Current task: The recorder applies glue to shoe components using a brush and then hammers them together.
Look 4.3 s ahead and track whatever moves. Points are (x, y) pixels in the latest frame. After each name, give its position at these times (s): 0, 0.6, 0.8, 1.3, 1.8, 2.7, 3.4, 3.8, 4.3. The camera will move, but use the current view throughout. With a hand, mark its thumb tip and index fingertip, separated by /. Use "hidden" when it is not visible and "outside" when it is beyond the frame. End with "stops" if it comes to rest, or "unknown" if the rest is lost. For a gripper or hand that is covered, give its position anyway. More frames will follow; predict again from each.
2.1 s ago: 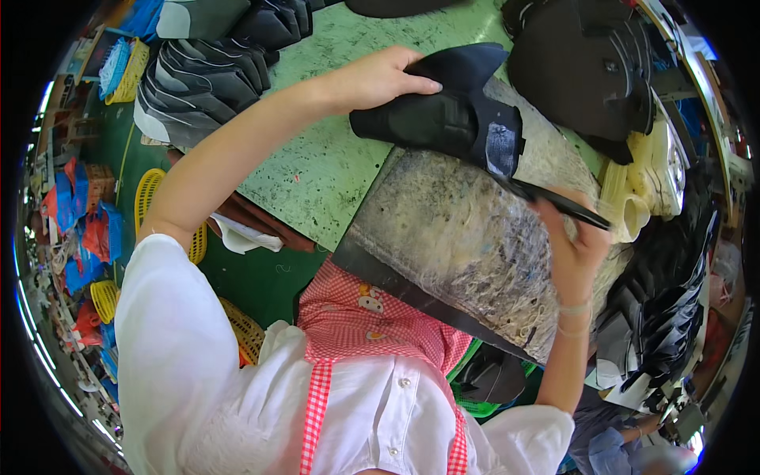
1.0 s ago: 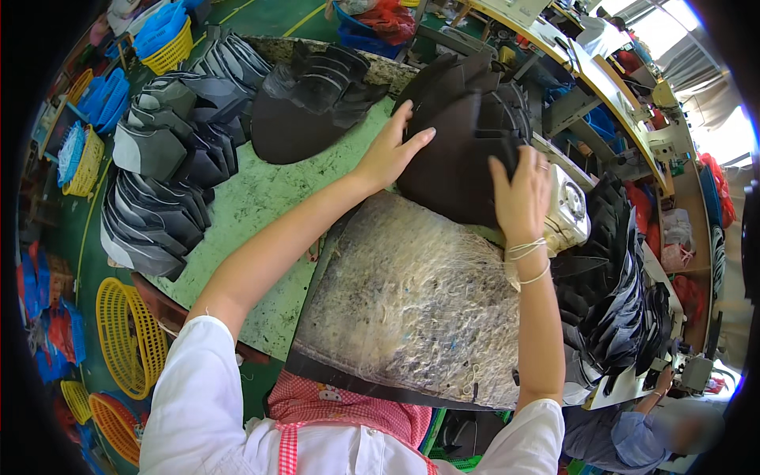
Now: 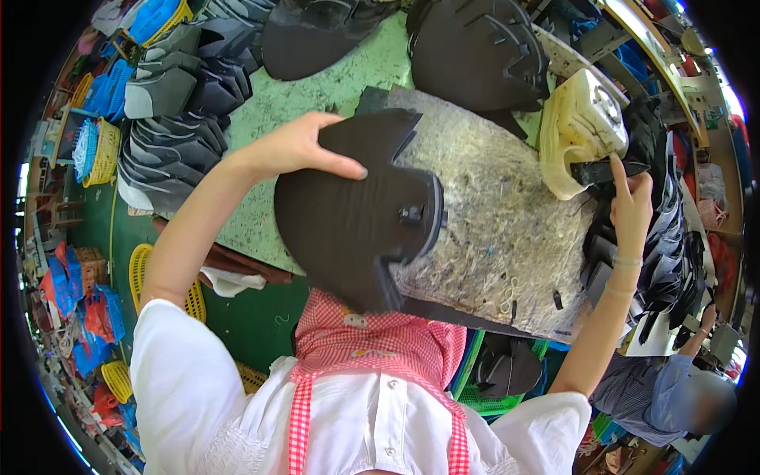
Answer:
black glue brush: (606, 171) (613, 187) (588, 187) (467, 146) (465, 272) (440, 310) (447, 168) (563, 171) (618, 176)
black shoe upper piece: (356, 208) (355, 215) (358, 211) (359, 213) (360, 217) (366, 216) (339, 140) (290, 80) (307, 53)
left hand: (356, 179)/(362, 148) (371, 244)/(433, 190) (402, 262)/(446, 180) (348, 287)/(388, 228) (348, 283)/(392, 225) (352, 274)/(351, 228) (329, 129)/(333, 132) (265, 84)/(280, 76) (348, 175)/(359, 146)
right hand: (620, 166)/(623, 172) (621, 193)/(615, 186) (602, 192)/(592, 184) (457, 157)/(470, 155) (455, 273)/(454, 266) (450, 308)/(443, 294) (442, 171)/(419, 145) (558, 171)/(561, 158) (611, 174)/(616, 171)

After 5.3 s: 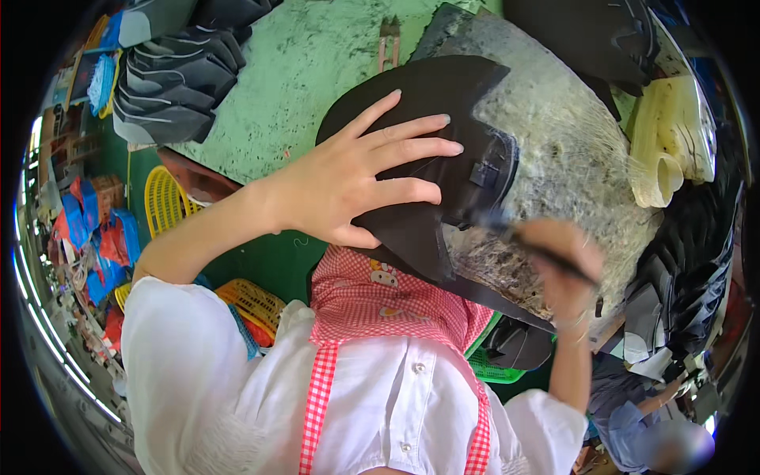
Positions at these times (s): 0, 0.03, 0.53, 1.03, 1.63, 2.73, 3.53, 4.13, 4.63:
black glue brush: (546, 253) (533, 269) (524, 110) (556, 271) (574, 157) (620, 150) (687, 212) (559, 158) (550, 240)
black shoe upper piece: (418, 166) (420, 167) (422, 166) (421, 170) (415, 67) (423, 55) outside outside outside
black shoe upper piece: hidden hidden hidden hidden (406, 180) (406, 180) (406, 180) (414, 164) (413, 165)
left hand: (370, 237)/(431, 201) (370, 237)/(431, 200) (381, 226)/(395, 178) (388, 214)/(415, 170) (411, 46)/(421, 37) (400, 35)/(415, 26) outside (375, 247)/(428, 207) (371, 241)/(426, 204)
right hand: (537, 212)/(542, 199) (525, 231)/(527, 223) (492, 111)/(508, 99) (556, 277)/(559, 263) (575, 148)/(574, 126) (590, 155)/(595, 118) (687, 213)/(690, 206) (561, 166)/(568, 161) (530, 237)/(532, 232)

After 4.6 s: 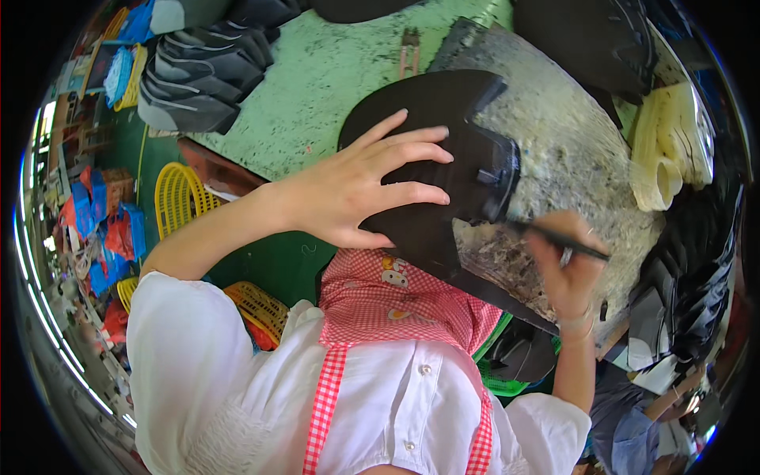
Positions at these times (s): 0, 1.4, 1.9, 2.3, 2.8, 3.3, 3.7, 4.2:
black glue brush: (556, 237) (689, 214) (549, 177) (572, 190) (692, 206) (518, 244) (537, 169) (577, 149)
black shoe upper piece: (427, 166) (440, 130) (426, 85) (427, 84) outside (345, 22) stops
black shoe upper piece: hidden hidden (414, 184) (414, 184) (414, 184) (425, 166) (429, 171) (429, 165)
left hand: (385, 237)/(440, 200) (422, 121)/(430, 91) (425, 72)/(424, 63) (423, 73)/(424, 62) (405, 0)/outside (358, 218)/(430, 198) (365, 213)/(406, 179) (370, 216)/(397, 174)
right hand: (537, 235)/(539, 229) (688, 213)/(686, 219) (555, 160)/(547, 140) (572, 194)/(573, 176) (686, 207)/(686, 205) (525, 228)/(526, 220) (514, 200)/(508, 181) (572, 151)/(581, 148)

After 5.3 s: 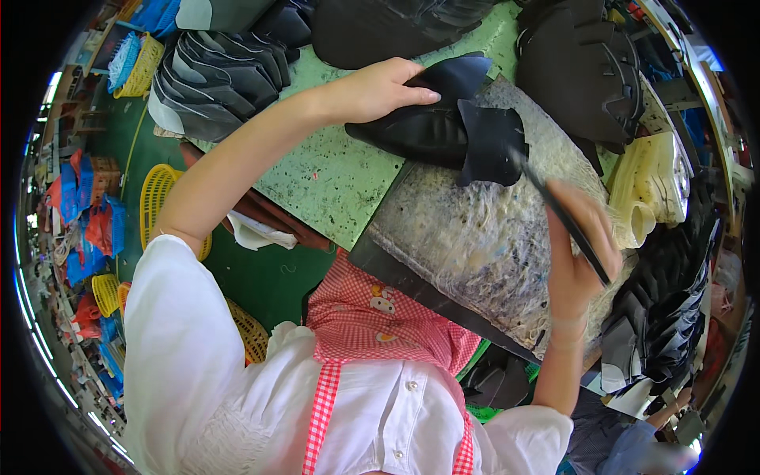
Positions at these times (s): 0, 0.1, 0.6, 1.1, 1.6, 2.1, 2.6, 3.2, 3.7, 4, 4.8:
black glue brush: (564, 220) (538, 189) (661, 243) (670, 249) (670, 249) (670, 249) (670, 249) (670, 249) (670, 249) (670, 249) hidden
black shoe upper piece: (439, 125) (437, 121) outside (358, 37) stops
black shoe upper piece: hidden hidden hidden (571, 73) (573, 81) (572, 85) (566, 62) (598, 47) (525, 69) (518, 69) (436, 170)
stack of black shoe upper pieces: hidden hidden hidden (575, 66) (580, 72) (580, 76) (573, 56) (606, 52) (545, 56) (537, 55) (445, 170)
left hand: (435, 100)/(433, 93) (435, 100)/(436, 94) outside (509, 66)/(493, 18) (553, 45)/(531, 16) (552, 38)/(541, 20) (531, 10)/(516, 10) (565, 36)/outside (566, 75)/(590, 22) (585, 60)/(615, 4) (465, 61)/(454, 13)
right hand: (553, 210)/(554, 187) (532, 196)/(524, 165) (655, 240)/(644, 259) (607, 76)/(620, 77) (614, 95)/(628, 99) (607, 110)/(621, 117) (601, 62)/(626, 52) (621, 84)/(665, 61) (578, 118)/(624, 54) (564, 116)/(620, 56) (648, 178)/(636, 163)

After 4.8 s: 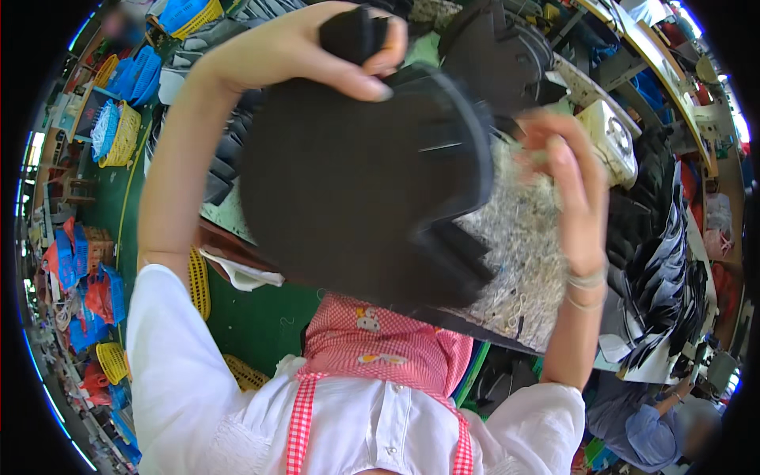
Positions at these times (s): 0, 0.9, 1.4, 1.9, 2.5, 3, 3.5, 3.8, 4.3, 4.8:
black glue brush: hidden (620, 215) (575, 219) (483, 148) (470, 223) (432, 126) (525, 264) (512, 226) (547, 204) (622, 203)
black shoe upper piece: (362, 190) (371, 233) (375, 226) (378, 221) (373, 227) (369, 220) (369, 224) (360, 160) (356, 152) (299, 111)
stack of black shoe upper pieces: (374, 190) (380, 235) (373, 230) stops
left hand: (367, 107)/(353, 75) (407, 213)/(461, 159) (416, 254)/(445, 177) (363, 301)/(401, 241) (362, 296)/(399, 236) (369, 288)/(362, 238) (353, 275)/(367, 234) (353, 156)/(358, 137) (341, 149)/(346, 136) (341, 129)/(322, 84)
right hand: (556, 144)/(547, 136) (632, 219)/(625, 211) (581, 224)/(582, 212) (473, 171)/(485, 164) (457, 220)/(458, 215) (423, 124)/(437, 121) (520, 266)/(524, 261) (505, 229)/(507, 219) (540, 219)/(541, 205) (614, 204)/(617, 209)

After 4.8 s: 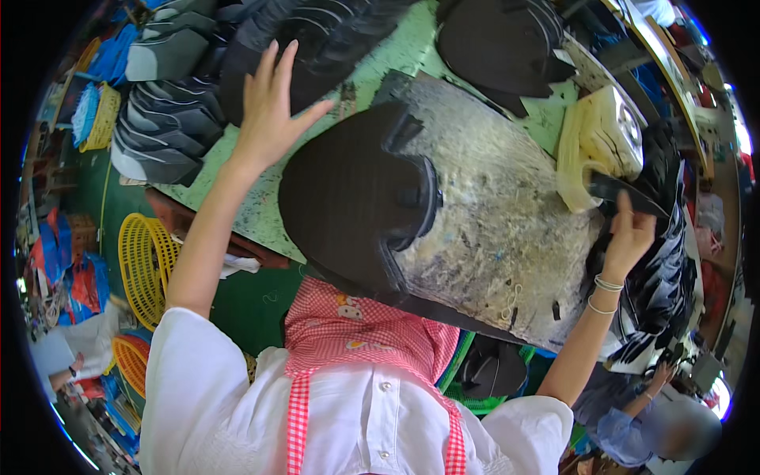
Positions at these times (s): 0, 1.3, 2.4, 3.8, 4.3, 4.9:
black glue brush: (626, 196) (402, 126) (461, 196) (462, 244) (425, 103) (537, 250)
black shoe upper piece: (354, 199) (360, 206) (347, 135) (265, 105) stops
black shoe upper piece: hidden hidden (352, 224) (363, 205) (367, 206) (367, 163)
left hand: (322, 98)/(302, 47) (345, 270)/(345, 225) (340, 125)/(349, 122) (340, 279)/(384, 229) (351, 273)/(352, 220) (349, 182)/(354, 145)
right hand: (618, 195)/(620, 200) (389, 115)/(403, 111) (463, 199)/(446, 177) (455, 229)/(453, 216) (419, 106)/(436, 105) (532, 255)/(532, 244)

